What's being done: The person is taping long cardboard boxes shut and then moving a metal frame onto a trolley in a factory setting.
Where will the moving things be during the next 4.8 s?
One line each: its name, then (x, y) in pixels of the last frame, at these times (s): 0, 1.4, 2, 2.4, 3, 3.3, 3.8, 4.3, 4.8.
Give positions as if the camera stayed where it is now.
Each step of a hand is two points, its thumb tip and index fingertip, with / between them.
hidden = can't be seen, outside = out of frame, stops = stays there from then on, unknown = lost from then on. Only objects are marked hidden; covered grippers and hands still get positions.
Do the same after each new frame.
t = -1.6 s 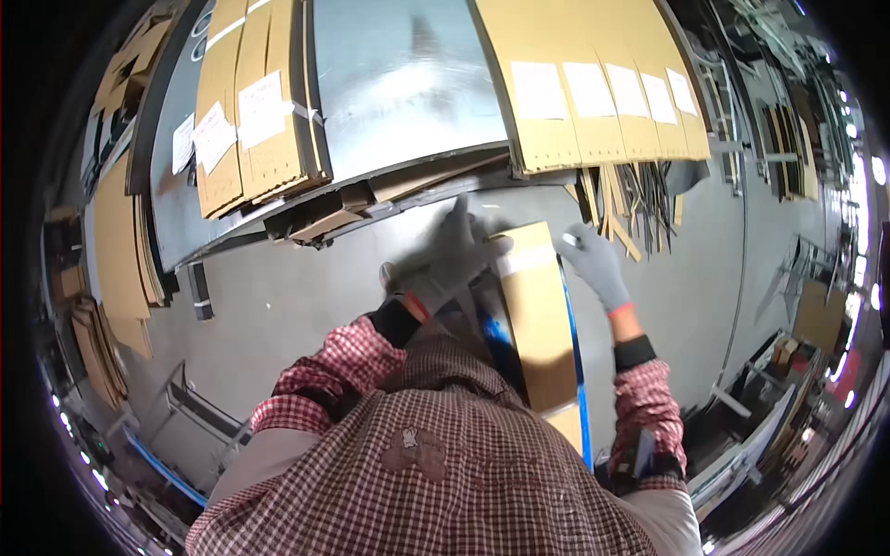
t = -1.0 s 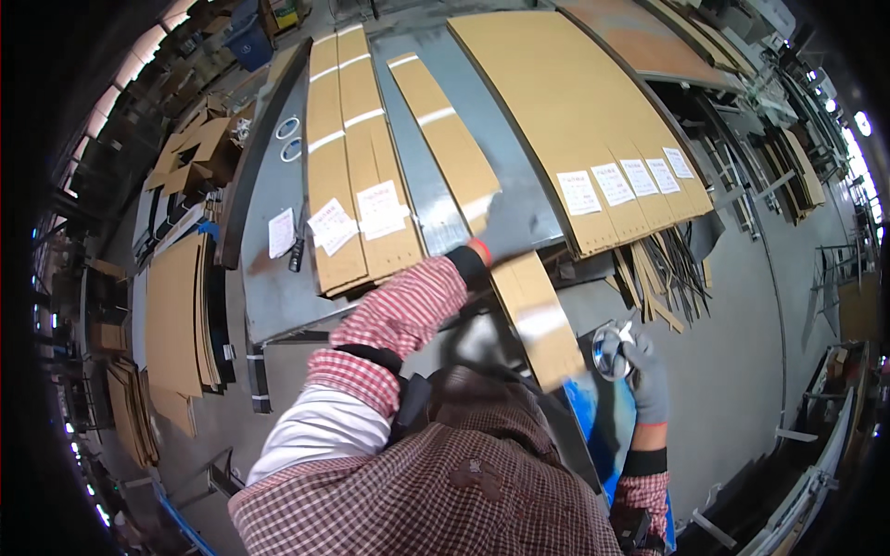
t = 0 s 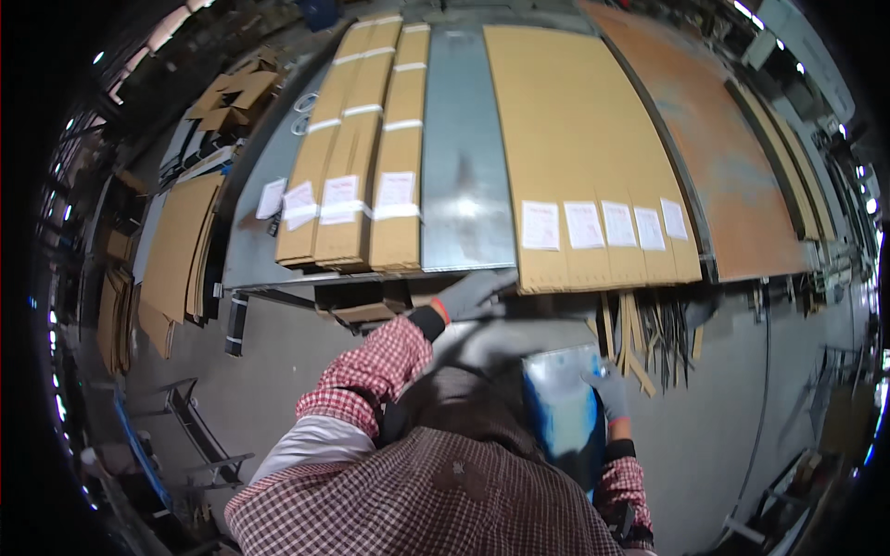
long bundle of brown cardboard strips: (523, 132) (531, 225) (537, 243) (528, 237) (515, 207) (527, 222) (539, 275) (539, 277) (539, 262)
roll of white tape: (597, 371) hidden (585, 351) (510, 381) (576, 373) (600, 355) (602, 384) (587, 347) (506, 363)
left hand: (517, 287)/(519, 280) (550, 403)/(532, 390) (531, 361)/(536, 351) (531, 356)/(532, 355) (574, 375)/(575, 365) (576, 379)/(582, 360) (534, 390)/(531, 354) (537, 361)/(545, 350) (517, 369)/(530, 366)
right hand: (586, 377)/(595, 373) (585, 397)/(589, 383) (575, 353)/(574, 347) (551, 369)/(589, 336) (577, 378)/(582, 366) (606, 356)/(605, 355) (596, 384)/(587, 374) (575, 354)/(573, 349) (538, 384)/(576, 345)

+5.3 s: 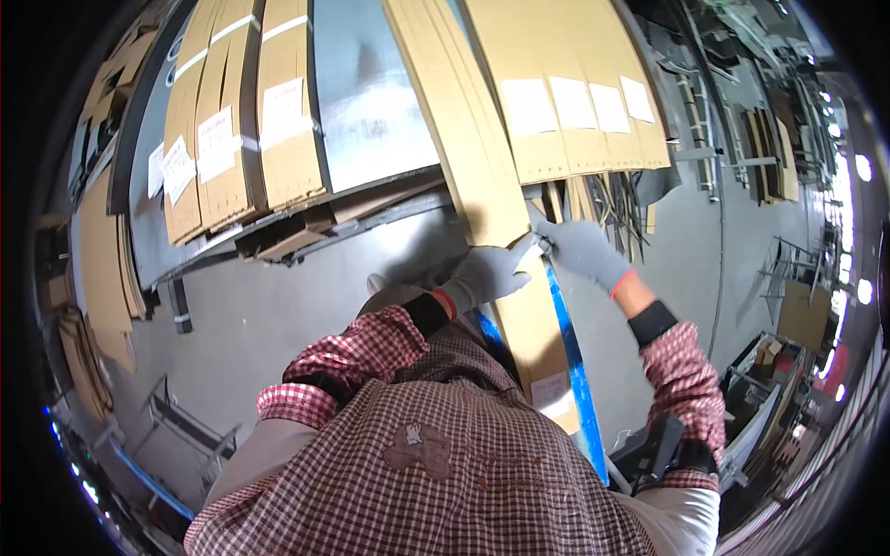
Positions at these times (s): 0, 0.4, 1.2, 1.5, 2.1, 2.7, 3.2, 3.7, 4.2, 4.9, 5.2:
long bundle of brown cardboard strips: (487, 188) (485, 195) (522, 309) (515, 309) (519, 323) (521, 302) (545, 359) (532, 348) (542, 353) stops
roll of white tape: (544, 246) (588, 227) hidden hidden (529, 269) (559, 220) (546, 232) (557, 232) (477, 270) (548, 249) (593, 246)
left hand: (523, 275)/(530, 248) (490, 210)/(485, 196) (466, 282)/(464, 250) (471, 276)/(476, 257) (526, 278)/(528, 262) (538, 258)/(530, 243) (505, 290)/(478, 253) (454, 285)/(448, 254) (482, 287)/(481, 279) (535, 276)/(536, 247) (525, 276)/(525, 245)
right hand: (543, 253)/(539, 245) (561, 231)/(556, 226) (532, 259)/(526, 250) (515, 246)/(536, 216) (529, 280)/(534, 266) (561, 224)/(558, 220) (551, 259)/(545, 255) (544, 247)/(534, 238) (509, 268)/(533, 229) (550, 251)/(551, 246) (587, 245)/(589, 243)

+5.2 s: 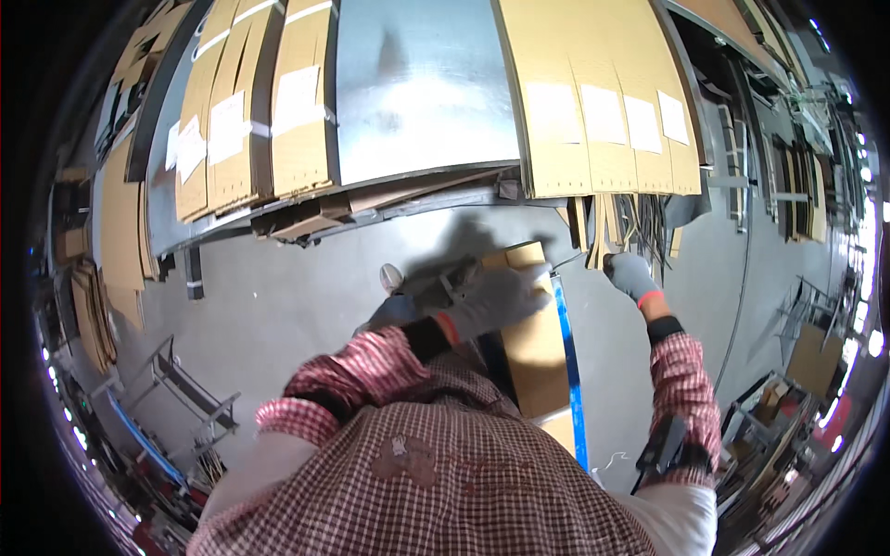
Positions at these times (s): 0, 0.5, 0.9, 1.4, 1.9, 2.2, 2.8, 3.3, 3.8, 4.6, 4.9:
long bundle of brown cardboard strips: (540, 375) (488, 224) outside outside outside (274, 3) outside outside outside outside outside
roll of white tape: (612, 265) (554, 360) (480, 217) (360, 23) hidden hidden hidden (352, 8) (346, 26) hidden hidden
left hand: (533, 291)/(538, 259) (369, 79)/(411, 63) (279, 151)/(270, 91) (251, 276)/(260, 262) (261, 285)/(267, 272) (263, 274)/(270, 260) (278, 252)/(287, 238) (271, 261)/(281, 246) (283, 265)/(292, 257) (286, 279)/(294, 268) (285, 273)/(292, 264)
right hand: (606, 264)/(607, 262) (537, 378)/(535, 343) (428, 149)/(454, 113) (317, 44)/(335, 30) outside (338, 47)/(356, 31) (320, 44)/(336, 29) (318, 24)/(334, 11) (316, 40)/(335, 26) (319, 35)/(328, 20) (338, 48)/(350, 36)

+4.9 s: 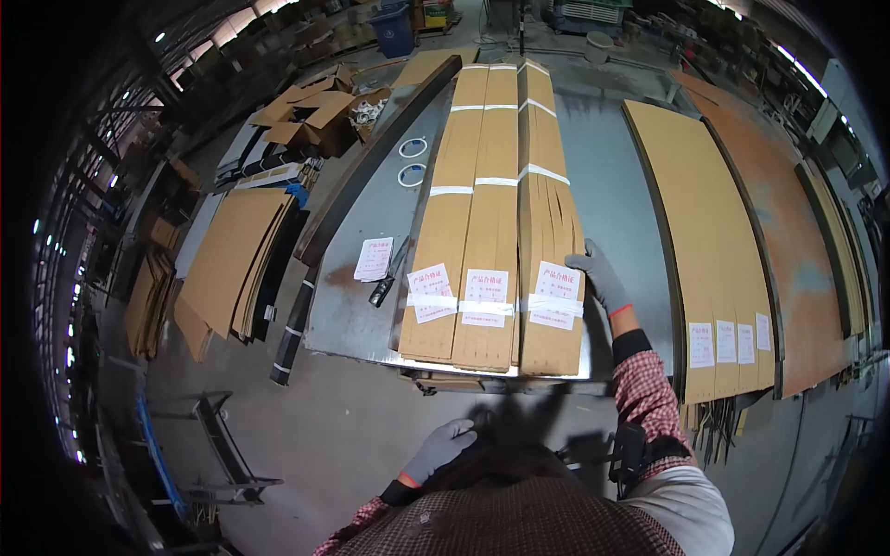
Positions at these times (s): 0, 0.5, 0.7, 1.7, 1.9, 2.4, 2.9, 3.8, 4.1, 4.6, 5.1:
long bundle of brown cardboard strips: (547, 195) (543, 194) (540, 200) (535, 209) stops
long bundle of brown cardboard strips: (681, 236) (681, 236) (681, 236) (701, 270) (686, 275) (696, 299) (703, 339) (685, 345) (692, 348) (688, 339) (693, 376)
roll of white tape: hidden hidden hidden (698, 469) (709, 417) (698, 430) (716, 464) (626, 466) (710, 447) (700, 438) (705, 468)
left hand: (474, 433)/(475, 425) (478, 427)/(479, 422) (511, 428)/(515, 427) (680, 385)/(673, 388) (677, 380)/(672, 378) (690, 402)/(685, 405) (675, 479)/(667, 452) (647, 451)/(651, 442) (696, 462)/(699, 452) (686, 457)/(694, 435) (671, 471)/(667, 438)
right hand: (568, 263)/(570, 249) (552, 260)/(567, 255) (547, 288)/(564, 283) (691, 465)/(693, 467) (716, 407)/(703, 414) (698, 416)/(695, 409) (714, 472)/(709, 454) (679, 455)/(708, 430) (678, 461)/(703, 436) (703, 436)/(702, 436) (708, 468)/(701, 465)

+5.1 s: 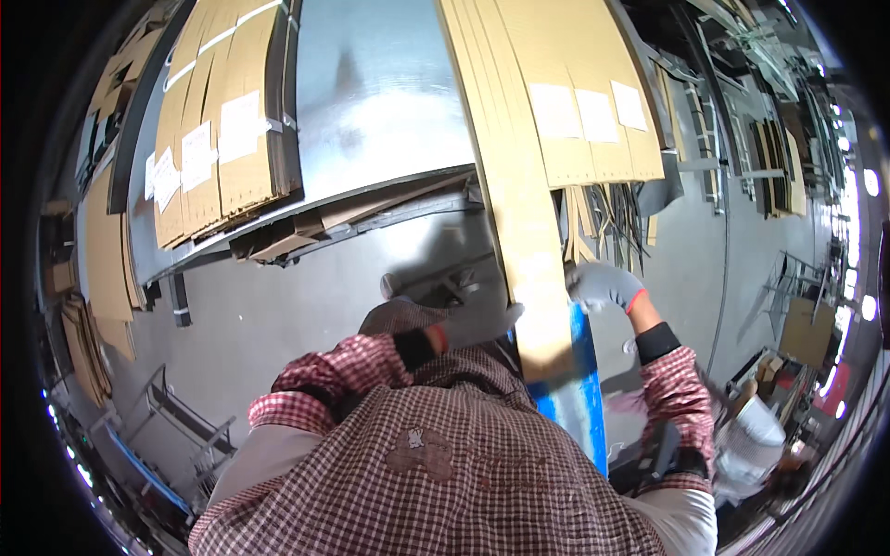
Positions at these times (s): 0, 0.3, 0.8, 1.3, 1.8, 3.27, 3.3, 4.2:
long bundle of brown cardboard strips: (515, 160) (511, 178) (512, 199) (511, 186) (514, 191) (543, 311) stops
roll of white tape: (574, 284) (525, 316) (564, 237) (575, 259) (573, 252) (475, 301) (475, 300) (567, 256)
left hand: (517, 291)/(495, 246) (509, 308)/(511, 256) (505, 289)/(509, 276) (557, 270)/(562, 252) (553, 285)/(560, 257) (504, 283)/(507, 277) (505, 280)/(509, 275) (551, 282)/(559, 248)
right hand: (578, 285)/(569, 280) (524, 314)/(494, 301) (548, 239)/(555, 222) (539, 285)/(560, 250) (579, 252)/(578, 249) (559, 235)/(568, 221) (570, 230)/(584, 213) (571, 258)/(568, 252)

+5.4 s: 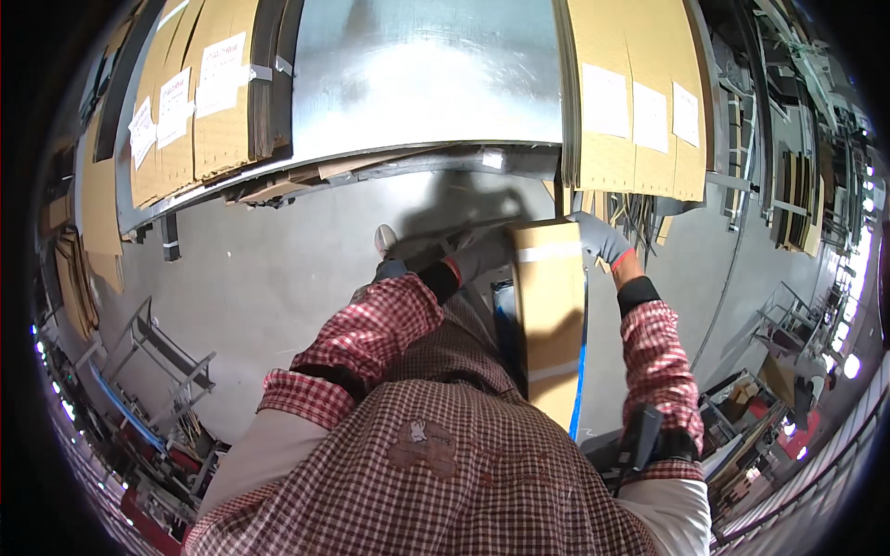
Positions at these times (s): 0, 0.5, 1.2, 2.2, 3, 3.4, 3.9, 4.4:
long bundle of brown cardboard strips: (552, 341) (559, 370) (565, 366) (561, 198) outside outside stops
roll of white tape: (580, 236) (480, 254) (591, 256) (554, 380) (543, 240) (526, 132) (609, 278) (674, 125)
left hand: (518, 251)/(527, 235) (488, 271)/(493, 264) (577, 286)/(585, 247) outside (265, 265)/(276, 252) (428, 207)/(436, 197) (586, 148)/(587, 146) (583, 154)/(577, 147)
right hand: (561, 242)/(559, 233) (527, 283)/(577, 241) (597, 261)/(598, 256) (540, 398)/(550, 359) (367, 6)/outside (486, 155)/(481, 131) (599, 286)/(608, 285) (655, 139)/(648, 123)

